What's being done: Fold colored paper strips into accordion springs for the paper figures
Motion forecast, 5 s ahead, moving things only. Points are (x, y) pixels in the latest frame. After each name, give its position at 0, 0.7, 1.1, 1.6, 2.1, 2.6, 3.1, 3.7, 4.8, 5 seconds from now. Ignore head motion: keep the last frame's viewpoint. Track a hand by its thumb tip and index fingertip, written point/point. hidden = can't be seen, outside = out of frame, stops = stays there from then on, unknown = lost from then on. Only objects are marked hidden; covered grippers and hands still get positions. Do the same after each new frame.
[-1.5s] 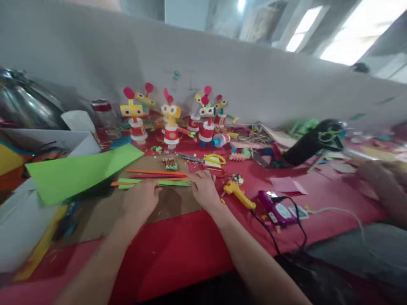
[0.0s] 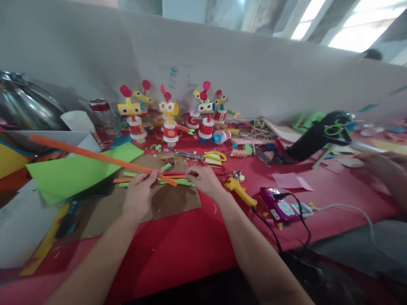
orange paper strip: (105, 158) (70, 122) (192, 134) (210, 150) (215, 151) (206, 148) (202, 159) (217, 154) (147, 157) (125, 151)
green paper strip: (162, 180) (161, 180) (138, 165) (104, 162) (102, 146) (147, 132) (156, 137) (110, 159) (93, 136) (81, 138)
left hand: (160, 171)/(161, 173) (132, 160)/(136, 167) (168, 178)/(172, 182) (170, 181)/(170, 181) (158, 169)/(162, 175) (173, 182)/(171, 185) (171, 184)/(168, 187) (148, 163)/(164, 166) (161, 174)/(156, 173) (156, 170)/(149, 171)
right hand: (185, 177)/(185, 179) (187, 184)/(189, 183) (180, 177)/(179, 175) (171, 181)/(166, 175) (181, 169)/(179, 168) (185, 166)/(184, 170) (204, 156)/(202, 156) (175, 175)/(176, 175) (170, 186)/(165, 191) (169, 185)/(166, 182)

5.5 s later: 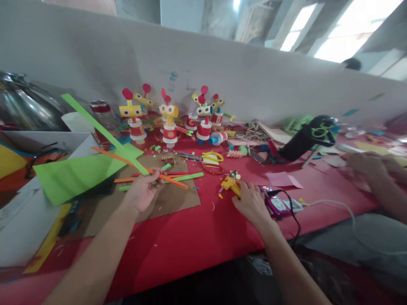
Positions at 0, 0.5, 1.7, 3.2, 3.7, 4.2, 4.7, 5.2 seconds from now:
orange paper strip: (140, 168) (146, 174) (144, 175) (141, 172) (147, 165) (146, 165) (144, 165) (152, 171)
green paper strip: (107, 136) (132, 142) (132, 142) (130, 136) (118, 119) (120, 121) (122, 124) (126, 131)
yellow hot glue gun: (233, 186) (222, 191) (201, 196) (226, 193) (230, 189) stops
left hand: (161, 172)/(159, 171) (171, 178)/(169, 180) (176, 180)/(170, 184) (170, 178)/(166, 179) (165, 175)/(162, 172) unknown
right hand: (237, 195)/(238, 182) (218, 202)/(216, 202) (194, 205)/(199, 213) (220, 200)/(223, 197) (187, 183)/(182, 186) (202, 196)/(203, 201) (189, 168)/(190, 180) (172, 181)/(171, 187)

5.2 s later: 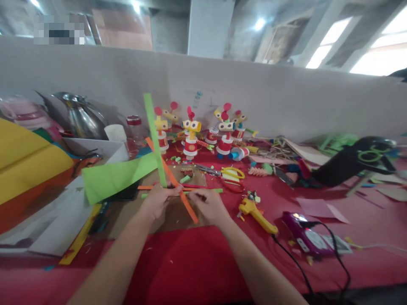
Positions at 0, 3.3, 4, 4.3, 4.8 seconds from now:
orange paper strip: (173, 180) (182, 142) (171, 175) stops
green paper strip: (155, 141) (110, 156) (191, 150) (190, 158) (192, 160)
yellow hot glue gun: (256, 213) (256, 213) (254, 210) (255, 211) (234, 224)
left hand: (183, 187)/(178, 189) (181, 178)/(185, 178) (198, 194)/(195, 200) (193, 198)/(190, 201) (193, 198)/(188, 204)
right hand: (191, 193)/(190, 199) (191, 193)/(193, 199) (256, 219)/(258, 202) (262, 223)/(259, 207) (229, 234)/(231, 240)

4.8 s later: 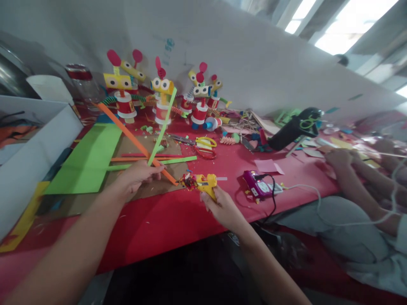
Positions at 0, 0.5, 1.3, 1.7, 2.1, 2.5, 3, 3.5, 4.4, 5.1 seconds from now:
orange paper strip: (138, 144) (139, 145) (137, 143) (116, 134) (172, 105) (199, 121) (195, 121) (193, 124) (190, 124) (188, 121)
green paper strip: (163, 127) (163, 129) (161, 126) (127, 93) (148, 83) (102, 129) (105, 149) (124, 144) (118, 141) (117, 143)
yellow hot glue gun: (206, 184) (203, 183) (219, 174) (216, 168) (222, 173) stops
left hand: (167, 167)/(163, 173) (168, 167)/(163, 173) (165, 166)/(161, 170) (150, 150)/(150, 157) (145, 143)/(146, 148) (140, 139)/(147, 143) (160, 155)/(154, 158) (165, 161)/(162, 160) stops
right hand: (202, 193)/(203, 198) (199, 193)/(200, 190) (213, 183)/(214, 180) (212, 170)/(206, 158) (169, 150)/(167, 154) (180, 145)/(176, 150) (177, 148)/(175, 152) (174, 152)/(173, 156) (173, 153)/(173, 154) (169, 162)/(171, 153)

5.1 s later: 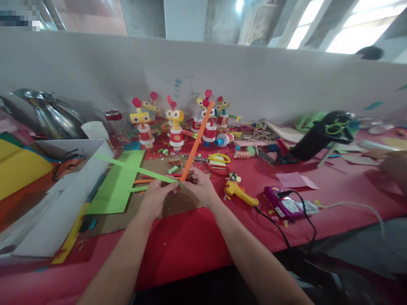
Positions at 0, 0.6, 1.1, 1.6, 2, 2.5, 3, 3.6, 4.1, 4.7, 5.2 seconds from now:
orange paper strip: (196, 144) (194, 143) (200, 138) (193, 237) (177, 243) (178, 238) (188, 238) (179, 239) (174, 237) (204, 240) (216, 245)
green paper strip: (138, 169) (135, 170) (133, 175) (131, 179) (134, 181) (130, 180) (131, 183) (136, 180) (138, 181) (117, 194) (106, 239)
left hand: (180, 183)/(177, 183) (181, 183)/(177, 182) (180, 182)/(176, 182) (179, 182)/(174, 183) (178, 184)/(173, 183) (178, 181)/(172, 177) (180, 180)/(178, 182) (181, 180)/(178, 180) (179, 178)/(178, 179) (178, 179)/(177, 175) (177, 193)/(177, 188)
right hand: (181, 183)/(183, 174) (180, 183)/(182, 175) (180, 184)/(181, 178) (181, 184)/(177, 183) (185, 184)/(175, 184) (181, 177)/(177, 178) (181, 178)/(180, 180) (181, 179)/(180, 180) (180, 177)/(179, 181) (183, 179)/(184, 183) (178, 191)/(181, 193)

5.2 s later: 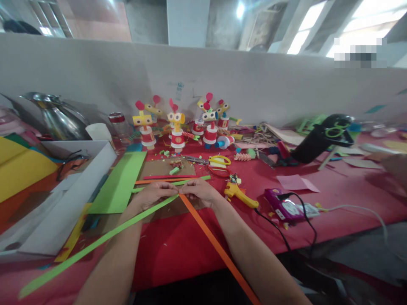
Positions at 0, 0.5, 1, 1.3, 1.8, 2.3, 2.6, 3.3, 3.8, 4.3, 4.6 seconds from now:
orange paper strip: (216, 246) (227, 165) (220, 156) (220, 155) (206, 148) (206, 157) (207, 157) (200, 156) (218, 154) (248, 185) (258, 212)
green paper strip: (108, 237) (183, 236) (210, 232) (210, 232) (203, 225) (213, 148) (180, 122) (160, 161) (155, 147) (127, 141) (101, 167)
left hand: (178, 194)/(178, 188) (179, 177)/(174, 176) (181, 179)/(179, 176) (181, 180)/(178, 178) (174, 178)/(173, 176) (180, 181)/(179, 178) (182, 182)/(181, 179) (175, 175)/(176, 177) (180, 178)/(178, 177) (179, 177)/(175, 178) (180, 181)/(180, 178)
right hand: (179, 191)/(182, 194) (180, 178)/(178, 180) (181, 180)/(180, 183) (180, 180)/(181, 183) (178, 184)/(176, 178) (181, 180)/(180, 182) (181, 179)/(181, 181) (185, 176)/(186, 178) (181, 177)/(182, 181) (182, 179)/(182, 177) (182, 181)/(182, 180)

